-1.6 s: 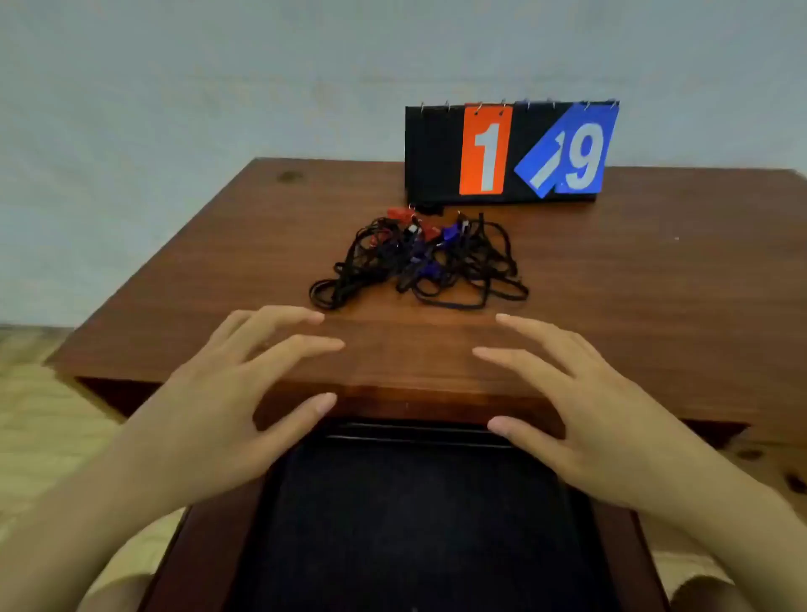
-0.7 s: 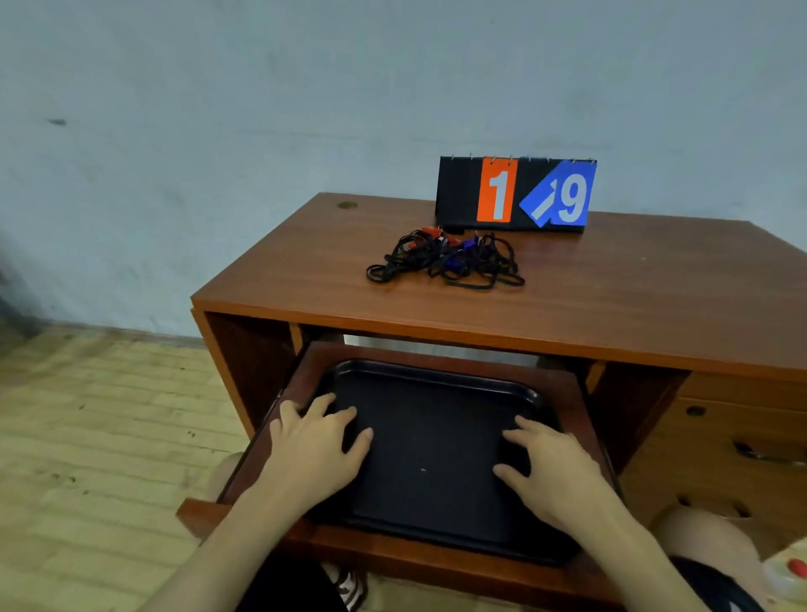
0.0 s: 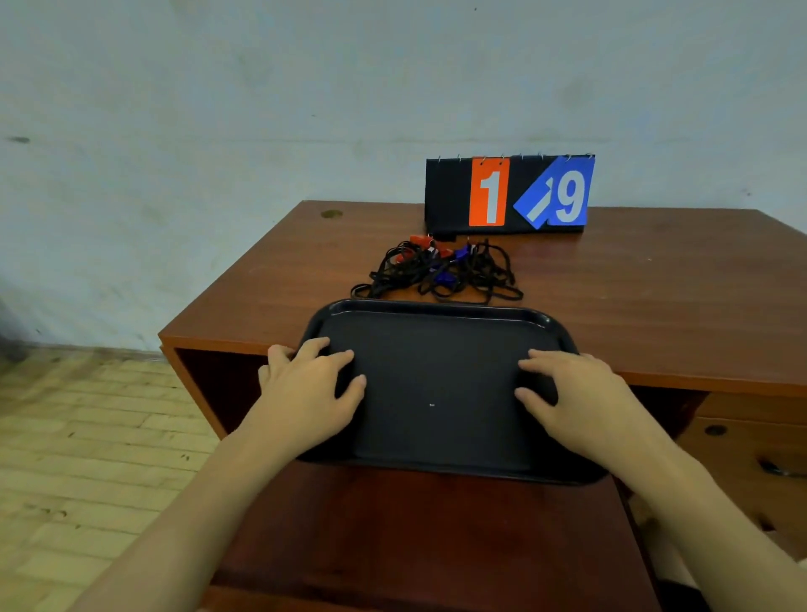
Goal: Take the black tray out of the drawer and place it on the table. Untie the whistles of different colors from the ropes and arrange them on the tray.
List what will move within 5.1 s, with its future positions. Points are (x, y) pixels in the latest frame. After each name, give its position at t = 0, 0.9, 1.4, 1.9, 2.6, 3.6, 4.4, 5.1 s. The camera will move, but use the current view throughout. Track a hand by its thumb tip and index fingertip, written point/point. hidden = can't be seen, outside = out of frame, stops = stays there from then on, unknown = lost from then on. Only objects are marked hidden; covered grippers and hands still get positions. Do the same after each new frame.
black plastic tray: (439, 391) (441, 307) stops
red whistle: hidden hidden hidden (402, 234) (406, 229) (407, 237) (425, 241) (418, 264)
blue whistle: (462, 254) (462, 254) hidden hidden hidden (465, 238) (472, 238) (479, 237)
left hand: (365, 374)/(352, 349) (413, 227)/(411, 223) (406, 252)/(413, 226) (401, 226)/(415, 231) (400, 214)/(417, 226) (412, 238)/(429, 229) (431, 236)/(439, 229) (423, 259)/(430, 253)
right hand: (513, 392)/(514, 359) (461, 245)/(458, 230) (441, 261)/(438, 252) (444, 256)/(433, 242) (449, 243)/(448, 244) (457, 239)/(461, 234) (472, 247)/(469, 215) (464, 240)/(461, 228)

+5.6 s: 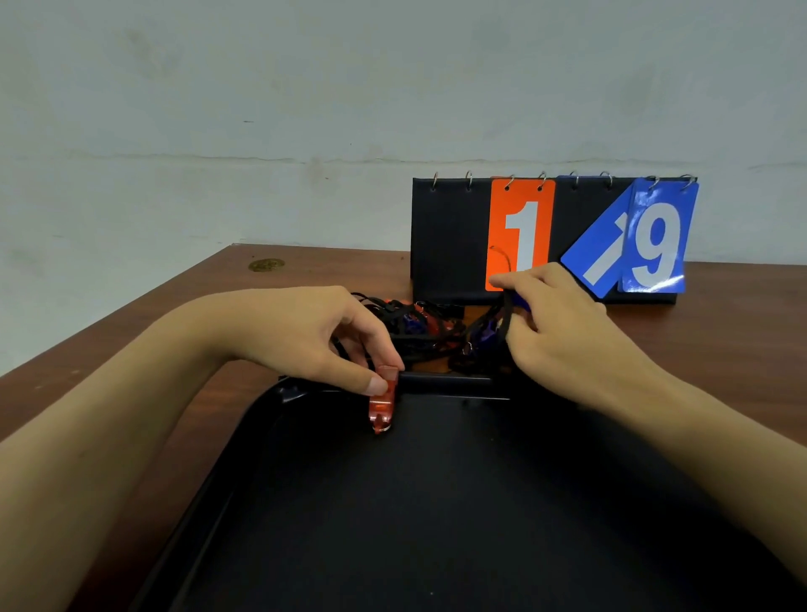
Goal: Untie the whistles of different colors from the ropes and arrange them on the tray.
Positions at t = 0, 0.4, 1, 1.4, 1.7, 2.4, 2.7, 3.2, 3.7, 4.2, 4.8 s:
blue whistle: (518, 302) (527, 286) (531, 253) (437, 364) (425, 388) (427, 377) (424, 388) (412, 403) stops
black whistle: hidden hidden hidden hidden hidden hidden hidden (370, 324) (403, 329) (411, 305) (408, 360)
red whistle: (431, 326) (431, 326) (431, 326) (431, 326) (431, 326) (431, 326) (431, 326) (431, 326) (431, 326) (454, 324) (481, 323)
left hand: (387, 382)/(405, 372) (388, 378)/(401, 370) (390, 313)/(404, 318) (390, 320)/(415, 316) (385, 319)/(403, 324) (379, 326)/(388, 316) (385, 322)/(391, 317) (381, 335)/(397, 320) (413, 335)/(433, 325) (403, 279)/(426, 279) (402, 344)/(419, 336)
right hand: (500, 314)/(488, 276) (508, 289)/(492, 242) (518, 254)/(535, 224) (430, 366)/(415, 327) (428, 388)/(409, 353) (425, 371)/(411, 341) (418, 376)/(410, 354) (417, 354)/(409, 329) (444, 354)/(440, 344) (443, 353)/(436, 335) (461, 331)/(454, 322)

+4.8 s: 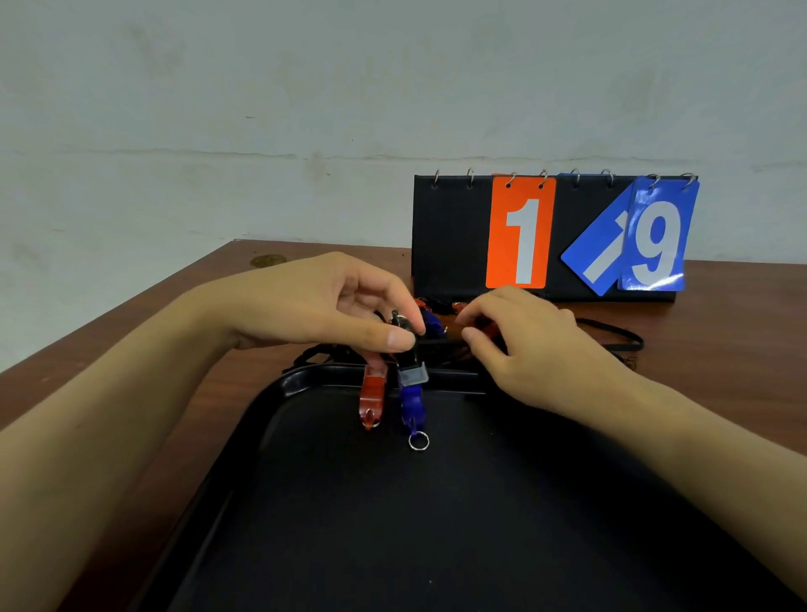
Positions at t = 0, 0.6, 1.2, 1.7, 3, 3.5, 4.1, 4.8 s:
black whistle: (409, 357) (384, 304) (369, 290) (340, 360) (359, 390) (368, 401) stops
red whistle: (480, 321) (487, 296) (499, 301) (516, 275) (472, 291) (458, 309) (455, 370) (448, 388)
left hand: (402, 340)/(419, 333) (403, 301)/(394, 292) (370, 279)/(397, 274) (363, 353)/(362, 351) (381, 373)/(377, 361) (405, 371)/(411, 348) (433, 404)/(424, 359) (399, 319)/(417, 309)
right hand: (461, 328)/(455, 319) (482, 307)/(479, 285) (493, 274)/(485, 269) (483, 266)/(471, 252) (459, 303)/(453, 276) (446, 326)/(438, 283) (451, 392)/(444, 360) (444, 391)/(441, 369)

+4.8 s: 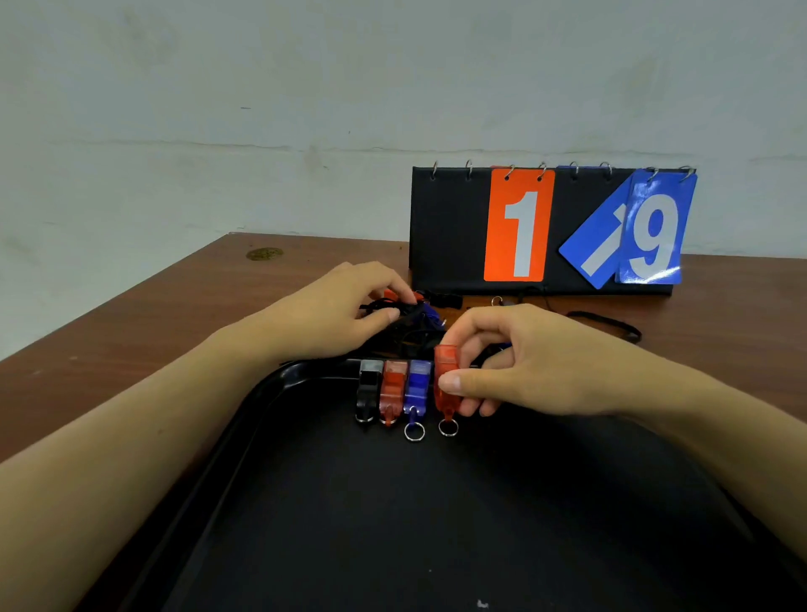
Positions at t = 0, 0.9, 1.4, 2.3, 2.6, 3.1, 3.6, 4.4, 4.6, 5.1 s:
red whistle: (446, 380) (443, 396) stops
blue whistle: (430, 314) (403, 319) (391, 321) (365, 256) (366, 236) (379, 262) (440, 293) (471, 327) (478, 332) (488, 385)
blue whistle: hidden (505, 333) (503, 330) (517, 303) (548, 267) (537, 263) (507, 274) (517, 277) (530, 289) (540, 272)
left hand: (397, 311)/(415, 302) (399, 313)/(407, 319) (384, 320)/(414, 311) (396, 289)/(377, 264) (374, 232)/(379, 252) (380, 232)/(408, 253) (432, 279)/(451, 278) (476, 332)/(471, 286) (483, 336)/(483, 301) (501, 375)/(498, 351)
right hand: (443, 382)/(439, 361) (483, 279)/(478, 288) (511, 329)/(482, 310) (519, 303)/(498, 299) (535, 272)/(514, 269) (519, 254)/(517, 255) (501, 273)/(487, 268) (493, 278)/(492, 260) (514, 281)/(483, 279) (545, 255)/(523, 269)

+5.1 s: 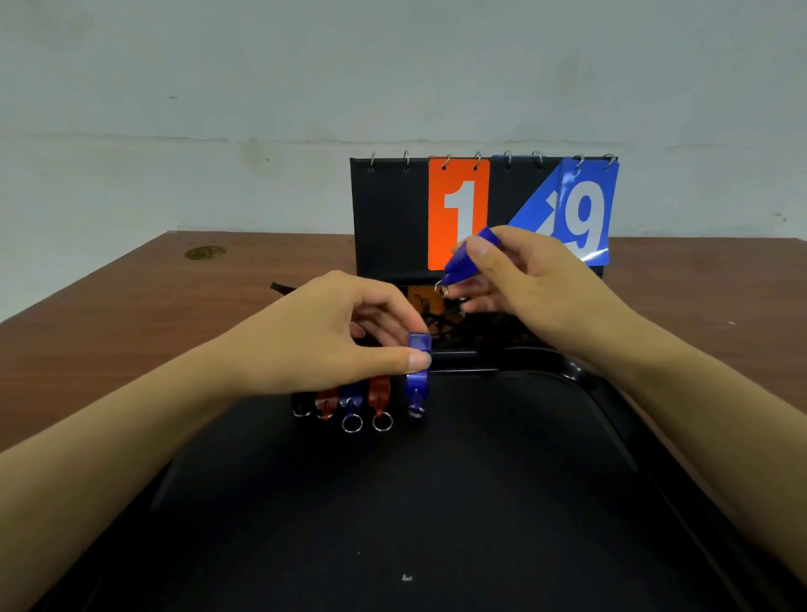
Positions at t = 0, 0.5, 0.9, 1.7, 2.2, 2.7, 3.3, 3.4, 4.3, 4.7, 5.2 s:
blue whistle: (417, 370) (403, 379) (398, 379) (394, 387) stops
blue whistle: (468, 259) (465, 263) (451, 285) (443, 359) (435, 363) (426, 375) (418, 386) stops
red whistle: (346, 292) (346, 292) (346, 292) (346, 292) (346, 291) (343, 295) (337, 310) (336, 311) (346, 256) (394, 281) (430, 301)
black whistle: (388, 290) (388, 290) (388, 290) (388, 290) (388, 290) (388, 290) (388, 290) (388, 290) (450, 252) (494, 283) (492, 284)
left hand: (429, 359)/(429, 337) (415, 366)/(411, 349) (411, 362)/(413, 346) (362, 282)/(370, 291) (330, 291)/(345, 269) (340, 299)/(360, 288) (347, 314)/(362, 301) (346, 317)/(362, 301) (380, 257)/(385, 253) (405, 307)/(401, 266) (420, 308)/(435, 289)
right hand: (471, 242)/(454, 257) (455, 265)/(460, 237) (442, 287)/(449, 274) (438, 349)/(431, 328) (426, 354)/(430, 339) (418, 357)/(413, 345) (428, 299)/(429, 326) (444, 270)/(423, 286) (421, 254)/(426, 254) (480, 295)/(478, 274) (483, 297)/(475, 277)

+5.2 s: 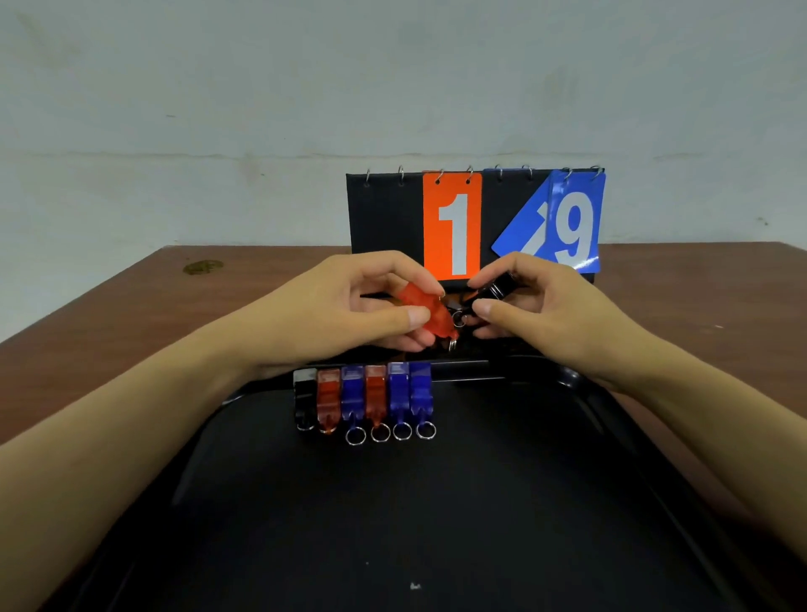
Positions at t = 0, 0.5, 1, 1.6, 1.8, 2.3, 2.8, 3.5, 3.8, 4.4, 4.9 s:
red whistle: (430, 313) (441, 340) (458, 397) (452, 404) (453, 396) (442, 385) (443, 395) stops
black whistle: (489, 294) (487, 289) (490, 286) (487, 288) (488, 288) (492, 283) (491, 285) (489, 328) (483, 369) (470, 377) (466, 389)
left hand: (420, 320)/(435, 300) (440, 338)/(443, 307) (464, 387)/(479, 352) (461, 389)/(473, 369) (461, 374)/(473, 357) (450, 368)/(461, 347) (446, 371)/(455, 357) (420, 323)/(438, 323) (360, 287)/(375, 294) (353, 308)/(365, 311) (355, 311)/(366, 311)
right hand: (481, 307)/(472, 288) (477, 302)/(482, 264) (477, 296)/(492, 267) (475, 302)/(486, 273) (476, 301)/(484, 273) (480, 296)/(488, 272) (477, 299)/(486, 274) (490, 328)/(483, 313) (492, 371)/(484, 358) (468, 368)/(464, 354) (465, 372)/(449, 355)

